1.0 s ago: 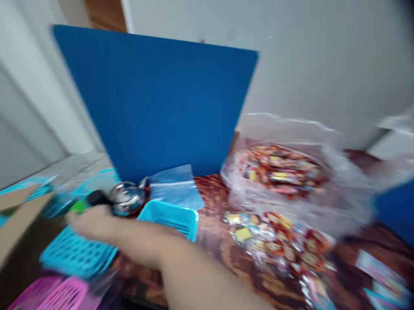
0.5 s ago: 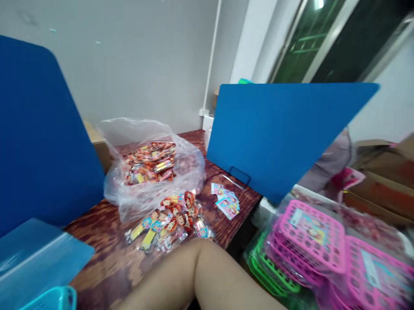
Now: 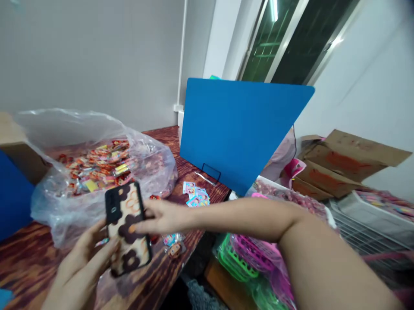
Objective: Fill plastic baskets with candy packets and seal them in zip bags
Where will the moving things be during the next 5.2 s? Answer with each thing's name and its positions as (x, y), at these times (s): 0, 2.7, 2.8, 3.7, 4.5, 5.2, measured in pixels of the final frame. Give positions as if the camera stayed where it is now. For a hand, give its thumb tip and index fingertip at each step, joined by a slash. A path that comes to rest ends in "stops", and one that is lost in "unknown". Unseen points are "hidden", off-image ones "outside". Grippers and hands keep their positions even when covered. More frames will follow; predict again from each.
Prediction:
phone in floral case: (128, 228) (206, 169) (213, 173) stops
right hand: (128, 235)/(122, 224) (205, 173)/(202, 170) (198, 178)/(197, 177) outside outside outside

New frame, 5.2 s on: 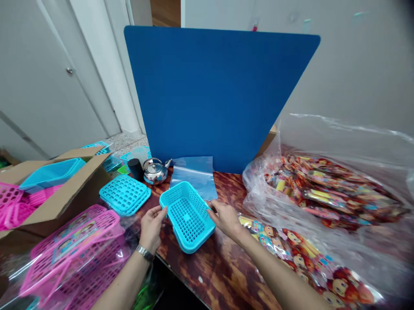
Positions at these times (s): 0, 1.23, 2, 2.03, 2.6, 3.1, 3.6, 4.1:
stack of blue baskets: (188, 218) (189, 216) (167, 191) (166, 191) (186, 195) (225, 204) stops
single blue plastic basket: (188, 213) (232, 191) (226, 200) (224, 202) (186, 219) (195, 193) stops
large clear bag of candy: (330, 189) (330, 189) (330, 189) (330, 189) (330, 189) (330, 189) (340, 205) (346, 201)
left hand: (168, 207)/(163, 207) (183, 219)/(164, 206) (158, 185)/(163, 169) (157, 184)/(162, 170) unknown
right hand: (210, 210)/(209, 209) (251, 193)/(251, 189) (250, 207)/(248, 204) (248, 209)/(246, 206) (222, 231)/(219, 215) (312, 225)/(304, 208) outside/(410, 257) (377, 234)/(366, 199)

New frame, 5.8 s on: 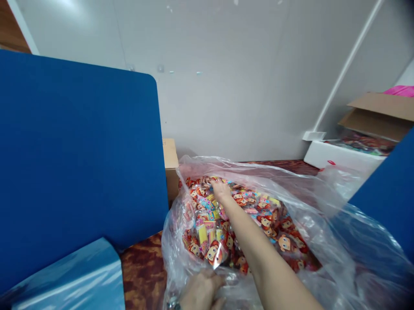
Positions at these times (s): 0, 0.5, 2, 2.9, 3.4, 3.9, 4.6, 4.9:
large clear bag of candy: (256, 232) (250, 241) (255, 242) stops
left hand: (220, 306)/(229, 285) outside/(224, 299) outside outside unknown

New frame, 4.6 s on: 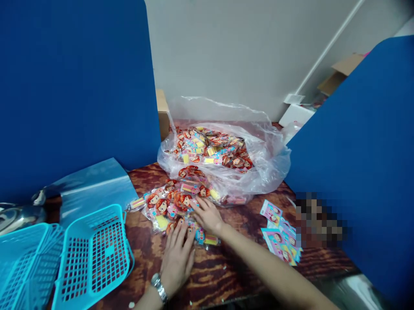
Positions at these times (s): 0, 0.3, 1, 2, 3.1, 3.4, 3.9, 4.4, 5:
small bundle of candy packets: (202, 237) (202, 237) (196, 249) (186, 253) (171, 262) (167, 266) (176, 269) (175, 272) (173, 272)
left hand: (189, 248)/(194, 232) (183, 256)/(187, 238) (180, 251)/(183, 237) (175, 264)/(178, 243) (168, 258)/(165, 241) (174, 279)/(167, 247) (170, 278)/(174, 254) (163, 282)/(173, 268) (166, 287)/(170, 270)
right hand: (195, 215)/(191, 202) (191, 223)/(184, 211) unknown

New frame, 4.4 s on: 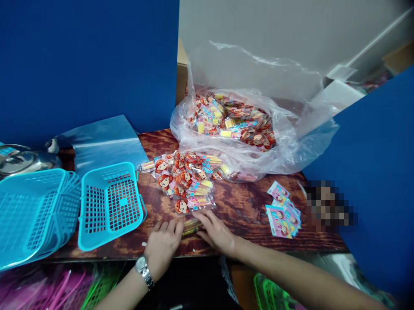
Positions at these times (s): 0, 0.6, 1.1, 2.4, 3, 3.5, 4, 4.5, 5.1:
small bundle of candy packets: (189, 227) (186, 227) (186, 227) (188, 237) (191, 240) (193, 240) stops
cartoon girl candy packet: hidden hidden hidden (200, 177) (194, 188) (196, 187) (201, 185) (191, 189) (191, 206)
left hand: (172, 232)/(181, 223) (174, 236)/(178, 225) (172, 235)/(176, 219) (177, 240)/(183, 232) (180, 240)/(187, 235) (181, 240)/(187, 235) (181, 241)/(187, 236) (180, 242)/(187, 234) (183, 246)/(187, 240)
right hand: (201, 232)/(193, 211) (201, 232)/(198, 208) (199, 235)/(193, 219) (204, 190)/(204, 190) (205, 191)/(205, 184) (204, 195)/(203, 186) (202, 196)/(201, 186) (199, 197)/(202, 192) (199, 209)/(194, 196)

